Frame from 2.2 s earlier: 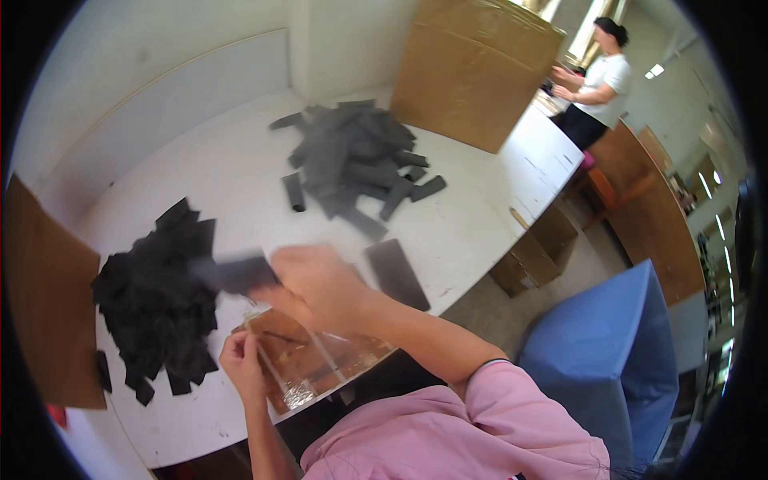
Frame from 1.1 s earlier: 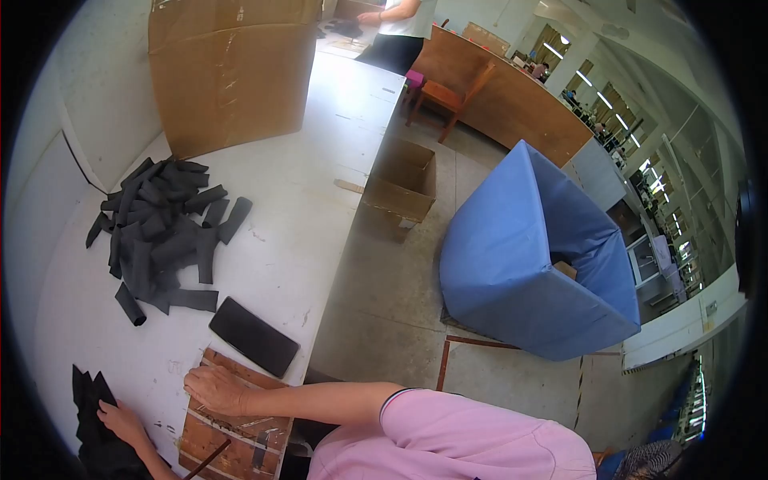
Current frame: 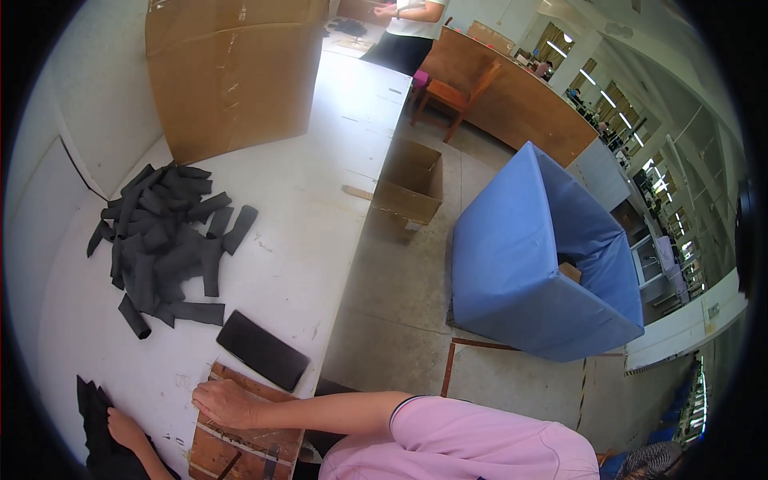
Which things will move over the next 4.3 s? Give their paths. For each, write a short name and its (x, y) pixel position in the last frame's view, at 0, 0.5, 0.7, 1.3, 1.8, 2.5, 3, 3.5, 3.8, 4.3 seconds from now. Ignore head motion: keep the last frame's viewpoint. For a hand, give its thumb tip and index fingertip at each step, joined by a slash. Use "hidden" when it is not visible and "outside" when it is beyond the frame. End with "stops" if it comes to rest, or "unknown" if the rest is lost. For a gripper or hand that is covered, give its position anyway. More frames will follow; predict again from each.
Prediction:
black fabric sleeve: hidden hidden hidden hidden hidden hidden outside outside outside (203, 463)
small bunch of black fabric pieces: hidden hidden (106, 420) (109, 451) (100, 438) (165, 474) (173, 475) stops
left hand: (113, 414)/(115, 417) (120, 425)/(122, 426) (124, 421)/(124, 419) (132, 431)/(115, 428) (117, 420)/(116, 420) (218, 477)/(201, 468) outside outside outside (178, 461)/(175, 451)
right hand: (198, 405)/(204, 403) (199, 406)/(205, 405) (209, 393)/(214, 392) (209, 391)/(212, 390) (212, 394)/(214, 392) (210, 394)/(213, 392) (206, 397)/(208, 393) stops

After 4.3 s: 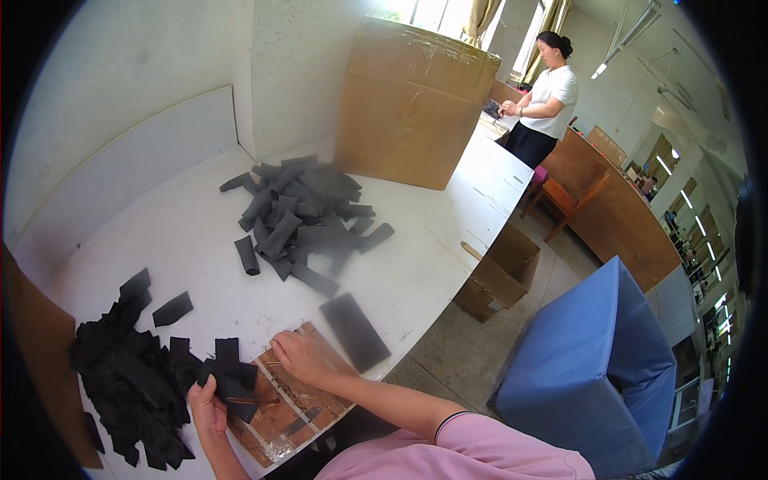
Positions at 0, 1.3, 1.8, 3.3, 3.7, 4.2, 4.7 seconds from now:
black fabric sleeve: (228, 392) (225, 431) (251, 433) (244, 430) (258, 432) (300, 447) (312, 421)
left hand: (205, 376)/(207, 369) (203, 412)/(204, 405) (233, 411)/(233, 405) (221, 414)/(223, 406) (246, 422)/(243, 414) (297, 431)/(293, 428) (298, 432)/(296, 431)
right hand: (275, 345)/(279, 345) (274, 342)/(279, 344) (276, 344)/(279, 344) (276, 343)/(280, 343) (278, 343)/(281, 342) (307, 441)/(303, 431) (314, 423)/(313, 414)

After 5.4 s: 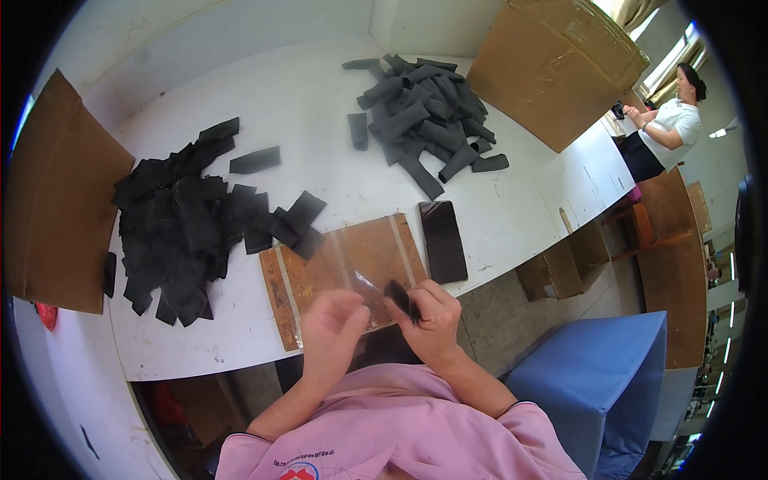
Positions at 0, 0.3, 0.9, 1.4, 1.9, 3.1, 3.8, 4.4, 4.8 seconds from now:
black fabric sleeve: (402, 301) (384, 307) (359, 287) (354, 287) (348, 295) (346, 285) (361, 309) (327, 344) (319, 243)
left hand: (362, 311)/(356, 301) (370, 308)/(367, 306) (334, 314)/(329, 312) (333, 307)/(333, 305) (345, 309)/(339, 311) (335, 320)/(327, 299) (352, 317)/(352, 305) (299, 322)/(321, 279) (297, 237)/(310, 216)
right hand: (393, 301)/(407, 305) (399, 308)/(398, 300) (349, 348)/(361, 295) (357, 311)/(356, 299) (348, 318)/(354, 300) (350, 300)/(353, 313) (364, 306)/(368, 304) (337, 292)/(346, 299) (332, 221)/(335, 243)

